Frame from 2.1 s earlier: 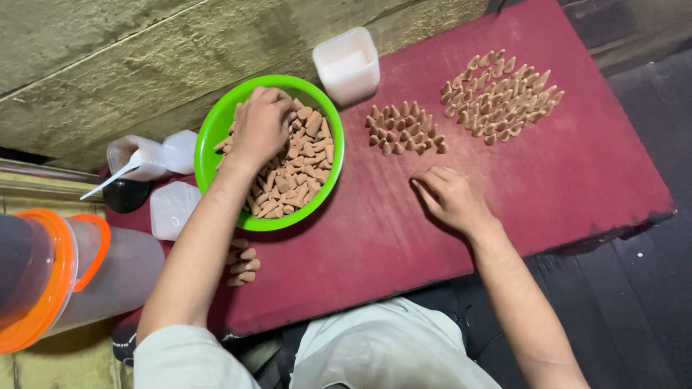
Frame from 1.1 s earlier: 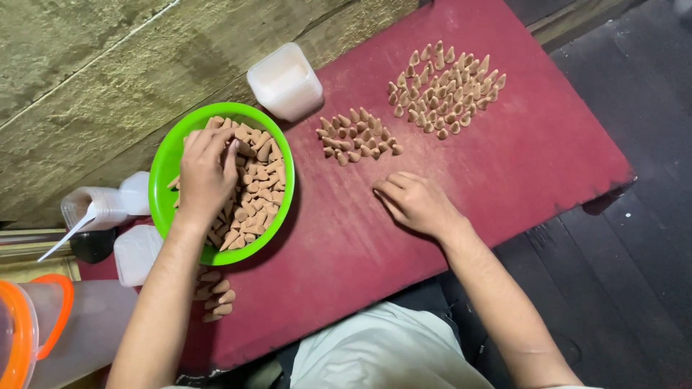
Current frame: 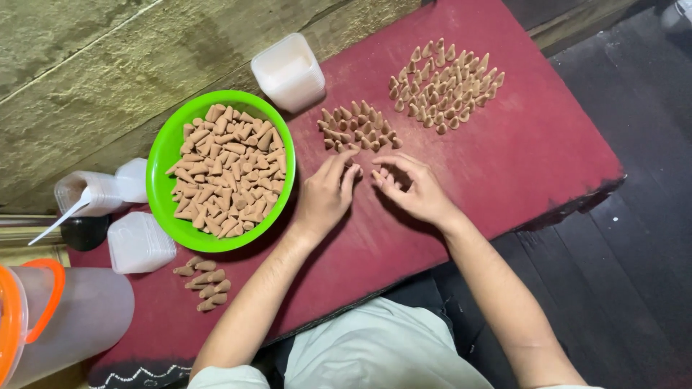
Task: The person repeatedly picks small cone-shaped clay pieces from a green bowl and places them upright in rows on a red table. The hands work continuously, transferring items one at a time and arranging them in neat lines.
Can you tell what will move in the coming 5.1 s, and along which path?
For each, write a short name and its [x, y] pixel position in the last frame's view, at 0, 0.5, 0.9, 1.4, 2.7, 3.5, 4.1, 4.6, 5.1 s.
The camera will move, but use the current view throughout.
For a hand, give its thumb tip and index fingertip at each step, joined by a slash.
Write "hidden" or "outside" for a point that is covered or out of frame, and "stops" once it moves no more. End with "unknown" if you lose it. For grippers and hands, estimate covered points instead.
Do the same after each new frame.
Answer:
brown clay cone: [382, 173] [384, 160] [385, 154] [378, 150] hidden hidden hidden hidden hidden
brown clay cone: [353, 160] [364, 150] [364, 149] [364, 151] hidden hidden hidden hidden hidden
brown clay cone: hidden hidden hidden hidden hidden hidden [246, 151] [253, 174] [361, 156]
brown clay cone: hidden hidden hidden hidden hidden hidden hidden [211, 194] [293, 179]
left hand: [357, 168]/[359, 153] [362, 154]/[366, 149] [364, 157]/[366, 146] [367, 160]/[365, 151] [197, 227]/[191, 221] [191, 240]/[198, 225] [179, 229]/[177, 219] [214, 201]/[205, 191] [287, 178]/[291, 173]
right hand: [376, 180]/[374, 162] [386, 163]/[382, 156] [389, 160]/[387, 154] [385, 156]/[379, 151] [264, 182]/[253, 172] [257, 158]/[248, 153] [262, 152]/[256, 150] [256, 169]/[260, 162] [365, 147]/[370, 148]

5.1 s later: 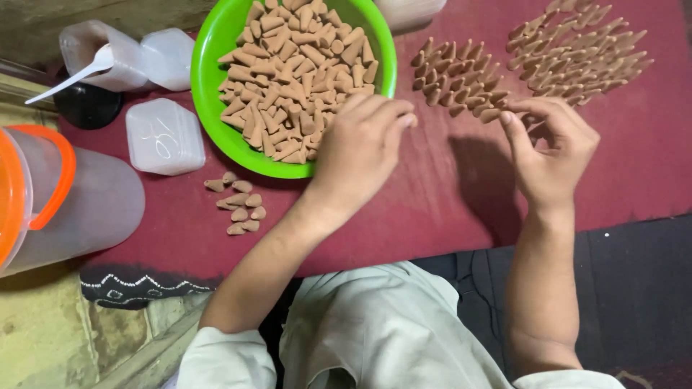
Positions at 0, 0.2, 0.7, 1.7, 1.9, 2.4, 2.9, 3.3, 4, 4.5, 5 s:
brown clay cone: [492, 115] [480, 116] [470, 113] hidden hidden hidden hidden hidden hidden hidden hidden
brown clay cone: [412, 119] [457, 112] [452, 104] hidden hidden hidden hidden hidden hidden hidden hidden
brown clay cone: hidden hidden hidden hidden hidden hidden hidden [265, 150] [342, 141] [475, 133] [487, 122]
brown clay cone: hidden hidden hidden hidden hidden hidden hidden [234, 111] [270, 111] [372, 119] [435, 102]
left hand: [408, 116]/[410, 111] [444, 122]/[452, 113] [440, 118]/[450, 103] [293, 109]/[309, 90] [283, 114]/[313, 96] [289, 106]/[309, 94] [276, 91]/[269, 94] [229, 104]/[234, 104] [262, 112]/[264, 109] [371, 117]/[370, 116] [415, 112]/[417, 118]
right hand: [502, 104]/[509, 107] [486, 119]/[488, 114] [473, 115]/[473, 112] [396, 142]/[395, 137] [387, 149]/[384, 145] [342, 144]/[341, 133] [310, 145]/[309, 132] [271, 166]/[261, 159] [340, 147]/[337, 143] [490, 129]/[494, 137] [493, 124]/[496, 122]

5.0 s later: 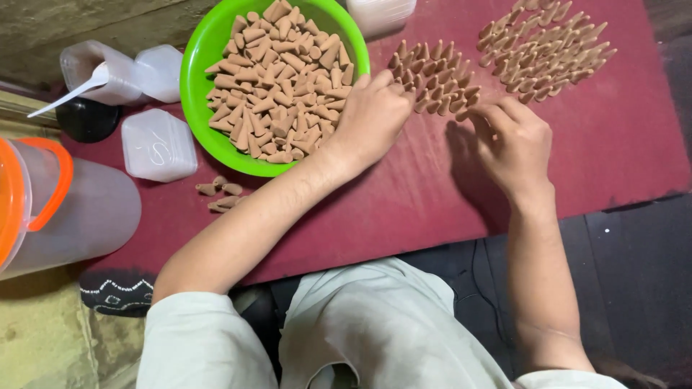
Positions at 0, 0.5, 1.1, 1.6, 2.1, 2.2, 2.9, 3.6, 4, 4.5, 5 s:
brown clay cone: hidden hidden hidden hidden hidden hidden [226, 139] [211, 142] [210, 142] [188, 149] [196, 154]
left hand: [394, 108]/[396, 114] [396, 109]/[403, 115] [349, 86]/[348, 77] [219, 129]/[214, 107] [242, 145]/[238, 141] [241, 146]/[239, 141] [235, 140]/[236, 133] [224, 143]/[217, 136] [222, 141]/[216, 136] [196, 146]/[189, 141] [208, 152]/[198, 145]
right hand: [467, 114]/[469, 112] [454, 113]/[460, 111] [452, 129]/[454, 128] [347, 154]/[339, 137] [296, 151]/[282, 141] [280, 141]/[265, 133] [249, 120]/[236, 122] [234, 113]/[230, 103] [229, 120]/[226, 118] [234, 139]/[233, 133] [237, 140]/[229, 135]

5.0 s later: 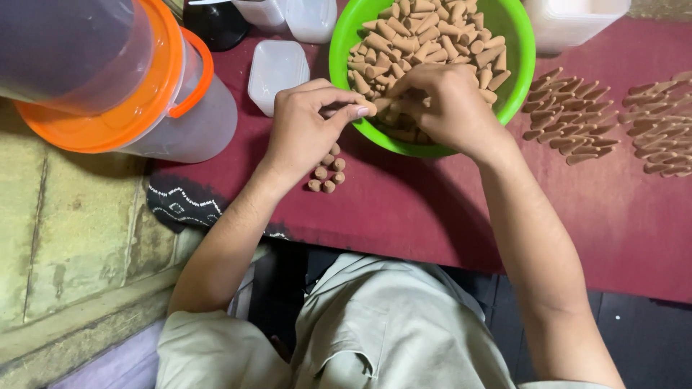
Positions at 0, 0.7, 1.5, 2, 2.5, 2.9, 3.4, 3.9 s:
brown clay cone: [367, 108] [559, 129] [545, 115] [547, 116] [549, 119] stops
brown clay cone: [383, 104] [593, 162] [563, 149] [577, 162] [584, 160] [589, 179] stops
left hand: [371, 110]/[365, 99] [545, 130]/[542, 130] [521, 112]/[521, 124] [516, 111]/[536, 106] [525, 104]/[543, 103] [538, 106]/[550, 107] [531, 108]/[544, 104] [553, 116]/[560, 109]
right hand: [394, 108]/[392, 101] [604, 169]/[615, 162] [571, 160]/[572, 159] [581, 165]/[592, 158] [587, 164]/[608, 154] [637, 173]/[658, 166] [621, 161]/[644, 149] [584, 184]/[594, 174]

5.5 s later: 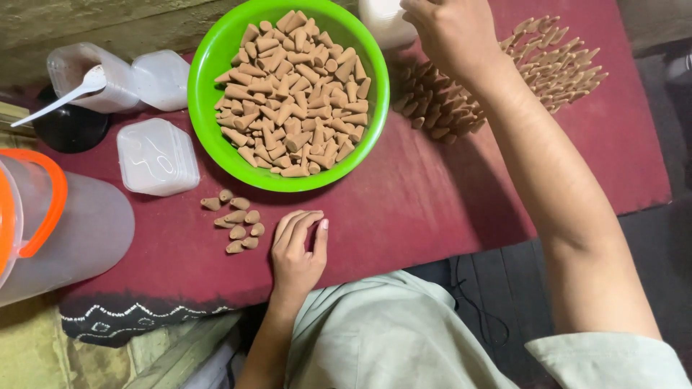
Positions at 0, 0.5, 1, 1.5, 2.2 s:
clear plastic container: [389, 13] [388, 6] outside [452, 105] [380, 211]
left hand: [323, 220]/[322, 218] [318, 219]/[321, 214] [324, 221]/[322, 214] [331, 220]/[326, 212] [372, 236]/[372, 210]
right hand: [413, 8]/[414, 9] [407, 19]/[412, 8] outside [474, 141]/[461, 140] [408, 226]/[410, 210]

